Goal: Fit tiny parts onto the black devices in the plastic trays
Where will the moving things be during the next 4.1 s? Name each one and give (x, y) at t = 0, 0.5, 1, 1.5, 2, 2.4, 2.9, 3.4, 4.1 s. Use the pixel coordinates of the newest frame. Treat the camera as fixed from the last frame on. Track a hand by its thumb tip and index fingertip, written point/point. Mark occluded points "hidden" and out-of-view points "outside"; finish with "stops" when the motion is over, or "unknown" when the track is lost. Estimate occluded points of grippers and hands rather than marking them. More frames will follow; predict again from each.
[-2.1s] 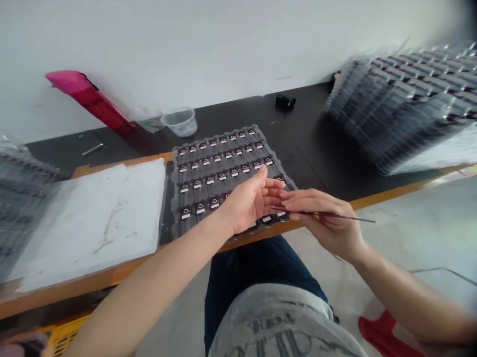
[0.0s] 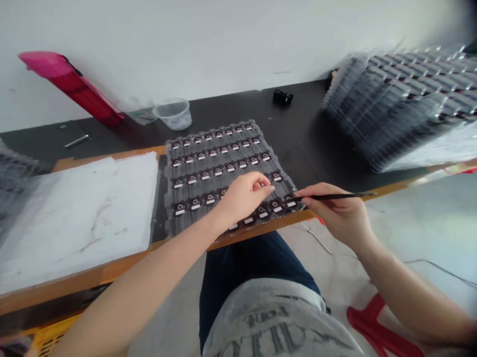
black tweezers: (328, 196) (321, 203) (320, 204) (333, 202) (330, 201) (303, 203) (303, 201) (310, 198) (304, 211)
left hand: (276, 188)/(271, 189) (279, 197)/(275, 185) (282, 201)/(275, 185) (281, 202)/(275, 184) (255, 155)/(277, 180) (243, 161)/(277, 182) (243, 163)/(274, 183) (261, 188)/(260, 197) (263, 231)/(261, 216)
right hand: (305, 200)/(299, 195) (298, 206)/(292, 200) (298, 206)/(292, 201) (307, 205)/(302, 198) (296, 205)/(293, 196) (278, 209)/(272, 199) (277, 205)/(271, 198) (283, 202)/(277, 196) (284, 214)/(276, 208)

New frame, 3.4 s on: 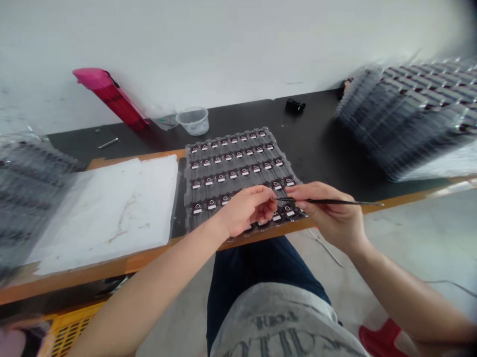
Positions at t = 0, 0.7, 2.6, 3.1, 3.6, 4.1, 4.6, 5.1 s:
black tweezers: (326, 201) (319, 215) hidden hidden hidden (293, 214) (277, 220) (284, 215)
handful of tiny parts: hidden hidden hidden hidden hidden (226, 202) (234, 214) (237, 215)
left hand: (276, 191)/(274, 199) (276, 233)/(273, 219) (205, 130)/(205, 127) (189, 107)/(187, 101) (172, 154)/(170, 147) (215, 184)/(231, 184) (225, 195)/(243, 196) (230, 195)/(248, 198)
right hand: (298, 204)/(294, 198) (298, 217)/(290, 211) unknown

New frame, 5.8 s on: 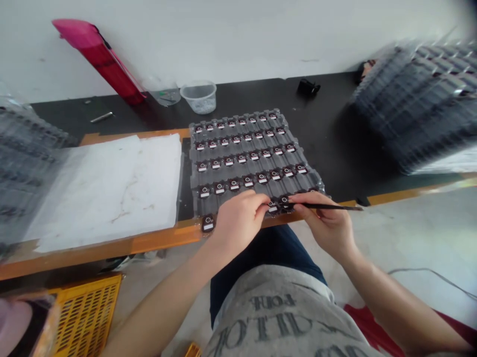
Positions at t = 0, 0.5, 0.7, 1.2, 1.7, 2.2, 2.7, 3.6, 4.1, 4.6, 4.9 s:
black tweezers: (322, 206) (319, 206) (319, 206) (318, 205) (319, 204) (319, 202) (319, 198) (317, 192) stops
right hand: (298, 207)/(292, 201) (296, 206)/(290, 201) (295, 207)/(290, 200) (294, 206)/(289, 200) (296, 205)/(291, 200) (294, 203)/(290, 199) (296, 201)/(292, 196) stops

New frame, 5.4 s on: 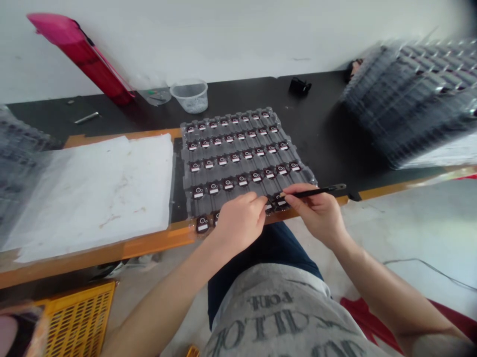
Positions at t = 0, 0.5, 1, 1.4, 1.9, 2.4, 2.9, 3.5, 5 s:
black tweezers: (310, 191) (310, 194) (311, 196) (311, 195) (309, 196) (309, 196) (337, 189) (296, 200) (293, 208)
left hand: (262, 206)/(266, 204) (262, 207)/(265, 205) (263, 207)/(265, 206) (262, 207)/(265, 205) (263, 207)/(265, 205) (263, 208)/(266, 207) (263, 199)/(270, 200) (237, 176)/(263, 191) (249, 202)/(250, 191)
right hand: (288, 197)/(284, 192) (287, 200)/(282, 195) (287, 200)/(281, 196) (287, 199)/(283, 194) (287, 199)/(282, 195) (286, 200)/(281, 196) (308, 191)/(304, 183) (270, 205)/(263, 197) (271, 210)/(263, 206)

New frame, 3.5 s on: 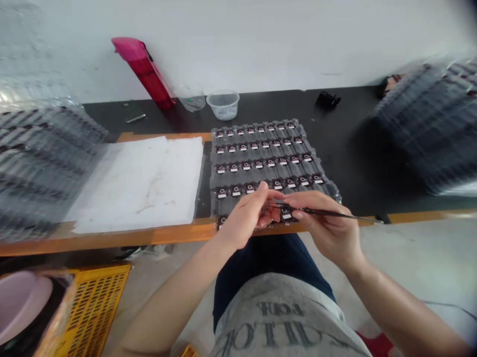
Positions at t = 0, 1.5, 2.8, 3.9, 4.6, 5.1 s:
black tweezers: (323, 212) (316, 220) (313, 223) (314, 222) (318, 218) (311, 222)
left hand: (265, 182)/(287, 199) (269, 208)/(271, 197) (269, 209)/(270, 198) (269, 210)/(271, 199) (259, 179)/(280, 200) (257, 182)/(278, 201)
right hand: (295, 214)/(290, 205) (293, 219)/(286, 214) (292, 220)/(283, 217) (292, 221)/(286, 216) (286, 220)/(281, 211) (282, 223)/(274, 215)

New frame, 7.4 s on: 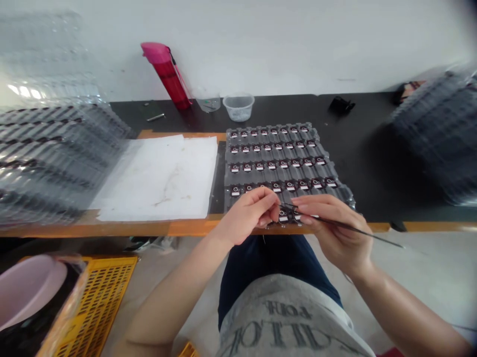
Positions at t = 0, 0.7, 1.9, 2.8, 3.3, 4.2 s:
black tweezers: (339, 224) (339, 226) (317, 222) (311, 223) (309, 226) (310, 229)
left hand: (279, 195)/(276, 206) (279, 197)/(277, 208) (269, 205)/(265, 203) (268, 209)/(267, 202) stops
right hand: (302, 220)/(300, 212) (301, 222)/(298, 215) (295, 223)/(288, 217) (288, 222)/(282, 218) (288, 223)/(280, 221) (287, 225)/(281, 223)

